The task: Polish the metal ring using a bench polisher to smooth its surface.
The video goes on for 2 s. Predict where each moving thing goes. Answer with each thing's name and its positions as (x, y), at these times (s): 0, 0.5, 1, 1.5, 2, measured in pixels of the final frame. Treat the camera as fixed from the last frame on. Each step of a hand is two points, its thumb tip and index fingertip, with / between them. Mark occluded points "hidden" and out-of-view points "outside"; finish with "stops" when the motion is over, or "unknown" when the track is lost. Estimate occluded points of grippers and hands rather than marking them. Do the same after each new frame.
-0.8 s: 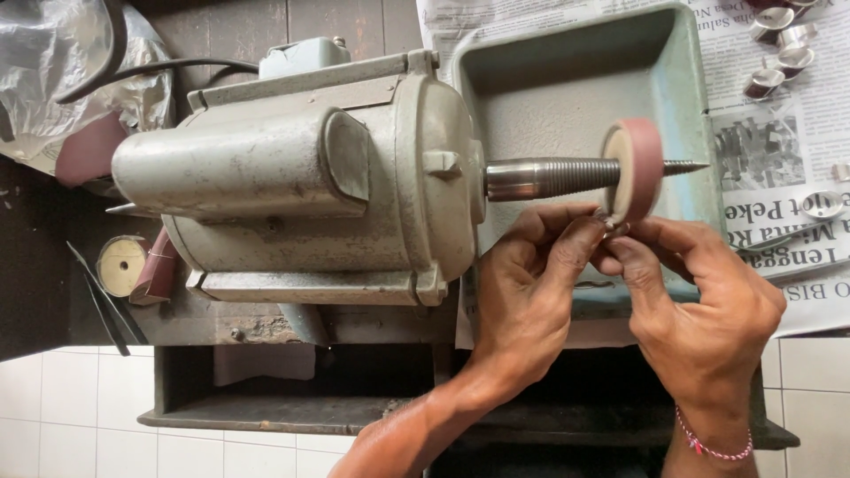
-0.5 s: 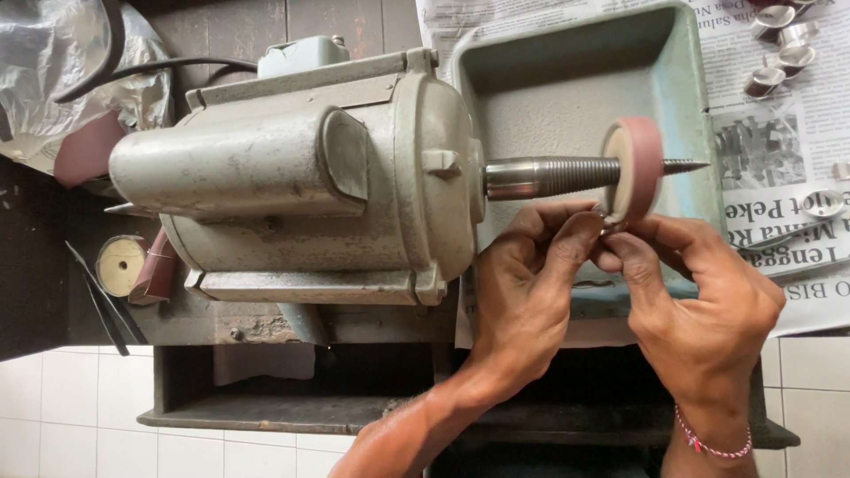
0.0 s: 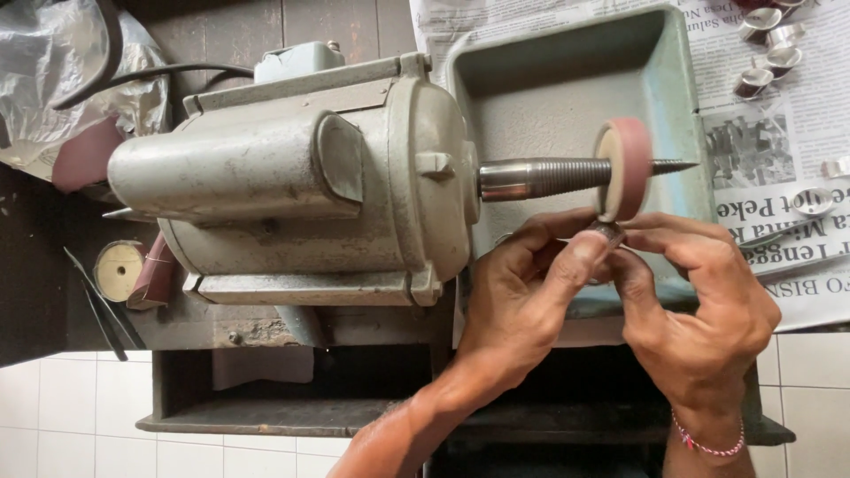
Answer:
silver metal ring: (607, 235) (616, 235) (626, 237) (623, 227) (620, 224)
left hand: (596, 241)/(603, 218) (607, 263)/(604, 223) (612, 260)/(619, 225) (611, 249)/(617, 224) (609, 237)/(623, 217)
right hand: (618, 237)/(637, 243) (637, 245)/(646, 241) (644, 249)/(654, 248) (645, 241)/(656, 236) (638, 219)/(652, 223)

